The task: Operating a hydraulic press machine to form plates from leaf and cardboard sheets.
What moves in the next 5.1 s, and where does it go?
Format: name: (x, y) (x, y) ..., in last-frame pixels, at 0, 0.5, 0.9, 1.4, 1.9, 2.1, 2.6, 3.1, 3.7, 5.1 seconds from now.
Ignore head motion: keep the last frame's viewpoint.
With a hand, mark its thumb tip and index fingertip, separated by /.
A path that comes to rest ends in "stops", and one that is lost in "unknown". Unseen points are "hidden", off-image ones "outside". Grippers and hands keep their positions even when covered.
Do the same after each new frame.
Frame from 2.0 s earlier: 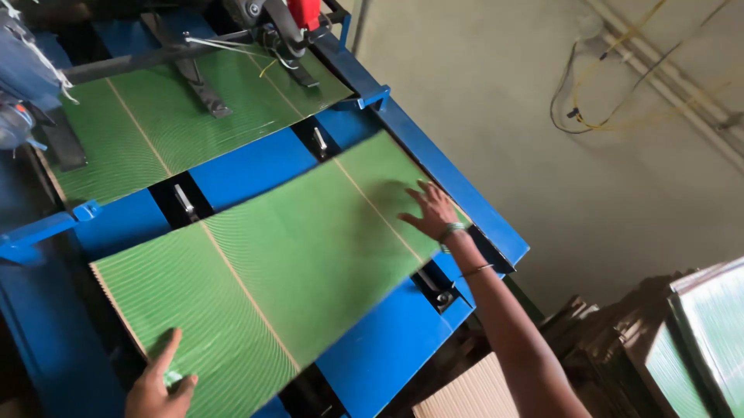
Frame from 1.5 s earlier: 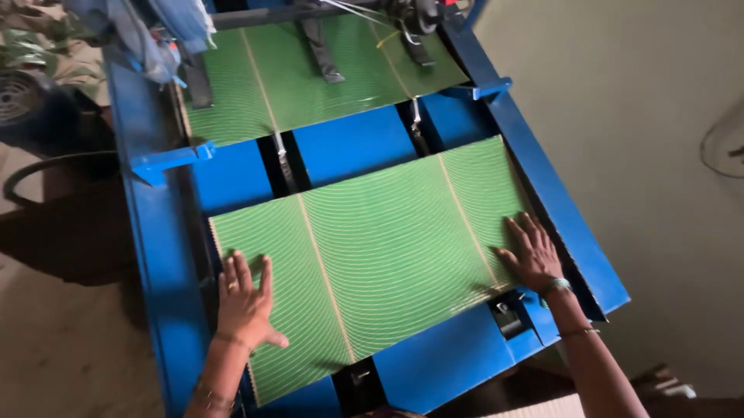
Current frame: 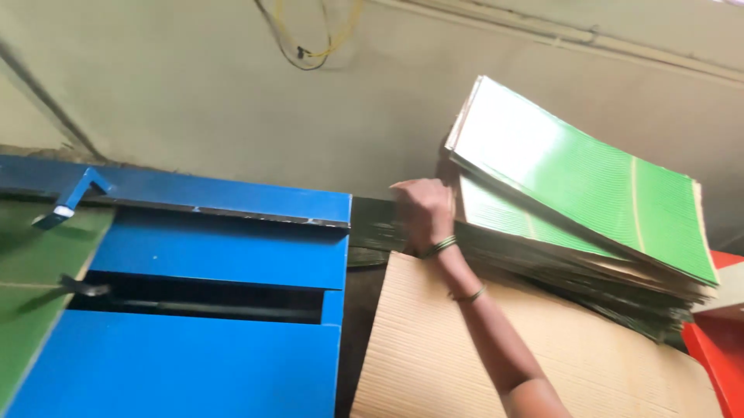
green leaf-print cardboard sheet: (581, 180) (600, 186) (595, 193) (445, 287) (82, 417) outside outside outside (150, 398) outside
right hand: (403, 195)/(399, 195) (457, 154)/(463, 152) (452, 156)/(458, 159) (355, 415)/(342, 383) (233, 331)/(203, 341) (150, 375)/(135, 385) (225, 411)/(206, 417) (201, 281)/(176, 247) (198, 270)/(172, 246) outside/(349, 400)

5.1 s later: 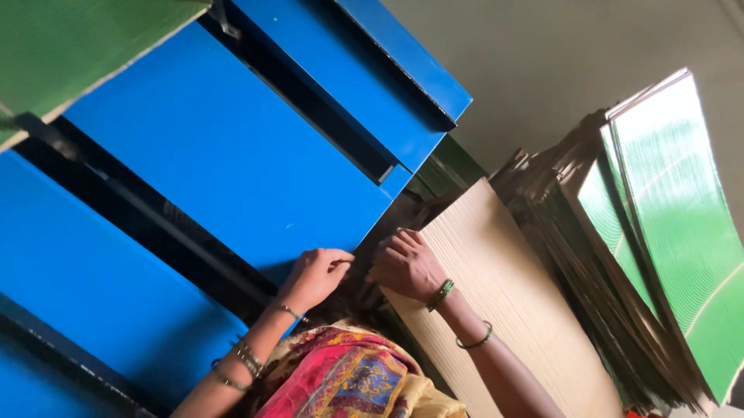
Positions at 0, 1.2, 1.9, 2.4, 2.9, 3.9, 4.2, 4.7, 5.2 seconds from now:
green leaf-print cardboard sheet: (506, 313) (548, 353) (550, 275) outside (184, 173) (229, 156) (219, 149) (174, 95) outside
green leaf-print cardboard sheet: hidden hidden (444, 164) (479, 259) (460, 265) stops
left hand: (347, 264)/(351, 257) (379, 262)/(390, 259) (351, 194)/(362, 191) (372, 281)/(376, 286) (251, 336)/(255, 310) (164, 250)/(46, 191) (150, 241)/(32, 184) (75, 178)/outside (71, 195)/outside
right hand: (370, 282)/(374, 263) (421, 253)/(418, 248) (610, 234)/(600, 238) (494, 111)/(484, 92) (270, 238)/(239, 238) (314, 75)/(311, 30) (301, 59)/(299, 15) (250, 5)/outside (321, 45)/(314, 15)

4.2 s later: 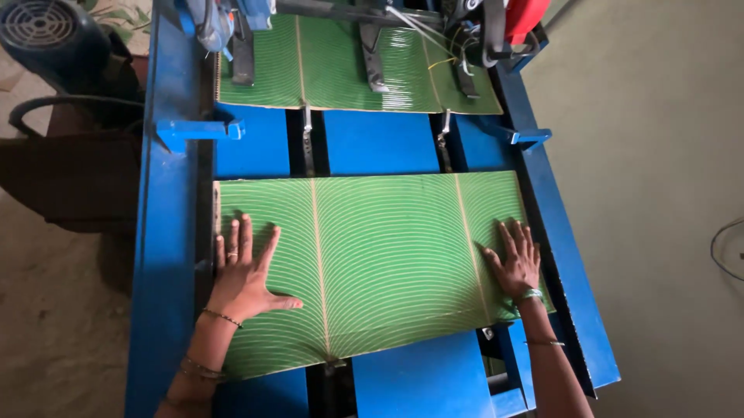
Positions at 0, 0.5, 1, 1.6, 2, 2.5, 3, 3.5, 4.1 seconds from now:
green leaf-print cardboard sheet: (381, 267) (375, 209) (368, 59) stops
green leaf-print cardboard sheet: outside outside outside outside outside outside outside outside (392, 342)
left hand: (300, 309)/(277, 226) (296, 234)/(275, 158) (283, 241)/(257, 204) (366, 395)/(364, 360) outside outside (423, 414)/(423, 396) (126, 373)/(150, 334) (281, 345)/(252, 305)
right hand: (485, 251)/(505, 223) (474, 195)/(492, 168) (502, 245)/(513, 223) outside outside outside outside (473, 409)/(452, 385) (391, 395)/(374, 377)

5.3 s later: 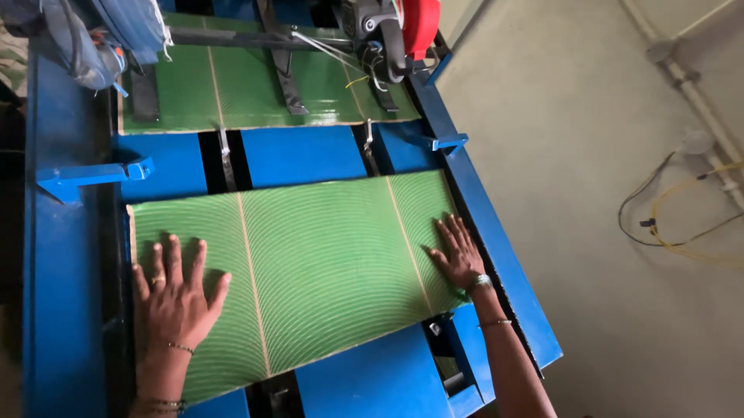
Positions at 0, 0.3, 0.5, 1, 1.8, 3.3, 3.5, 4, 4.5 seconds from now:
green leaf-print cardboard sheet: (308, 279) (281, 210) (269, 183) (232, 2) stops
green leaf-print cardboard sheet: hidden hidden hidden hidden outside (539, 376) (275, 225) (320, 364) (308, 337)
left hand: (226, 275)/(200, 239) (214, 231)/(186, 198) (205, 206)/(180, 181) (239, 299)/(209, 264) outside outside outside outside/(79, 403) (212, 397)/(190, 294)
right hand: (431, 251)/(441, 220) (415, 211)/(420, 182) (408, 189)/(413, 162) (443, 261)/(450, 238) outside outside outside/(541, 386) outside/(345, 410) (443, 297)/(460, 260)

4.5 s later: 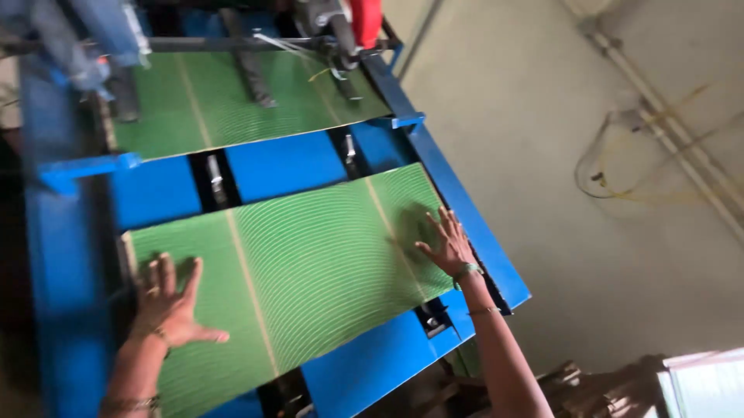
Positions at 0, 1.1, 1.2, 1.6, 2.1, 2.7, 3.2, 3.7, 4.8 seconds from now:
green leaf-print cardboard sheet: (302, 284) (274, 175) (274, 168) (234, 77) stops
green leaf-print cardboard sheet: hidden hidden hidden hidden outside outside outside (468, 210) (294, 266)
left hand: (223, 344)/(195, 258) (214, 252)/(177, 186) (211, 239)/(175, 181) (215, 256)/(183, 225) (297, 352)/(291, 327) outside (364, 364)/(365, 342) (158, 343)/(163, 322) (232, 349)/(201, 261)
right hand: (418, 246)/(429, 212) (388, 185)/(396, 161) (388, 177)/(396, 156) (402, 217)/(410, 196) (531, 404)/(531, 396) outside (513, 397)/(532, 378) (621, 258)/(640, 254) (411, 242)/(422, 210)

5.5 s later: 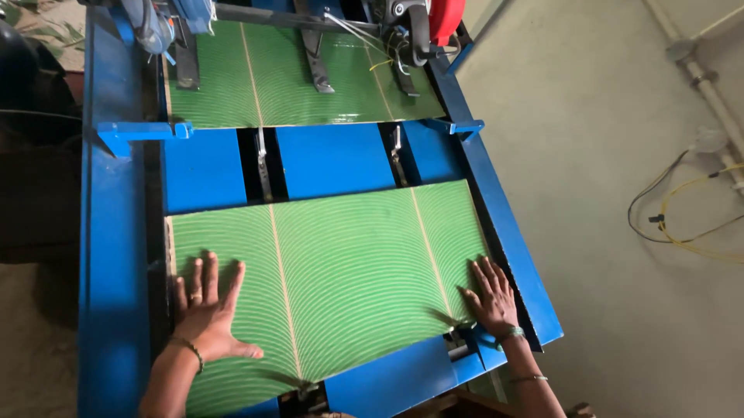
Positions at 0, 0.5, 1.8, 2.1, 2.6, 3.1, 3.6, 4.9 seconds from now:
green leaf-print cardboard sheet: (337, 284) (333, 235) (299, 105) stops
green leaf-print cardboard sheet: hidden hidden outside outside outside (506, 124) (345, 224) (339, 291)
left hand: (258, 360)/(239, 262) (250, 305)/(235, 216) (383, 409)/(397, 375) outside/(439, 416) (401, 378)/(407, 373) (157, 378)/(161, 357) (93, 415)/(96, 393) (247, 390)/(235, 285)
right hand: (465, 291)/(476, 262) (451, 252)/(463, 225) outside outside outside (639, 313)/(666, 317) (365, 303)/(348, 290) (463, 287)/(478, 258)

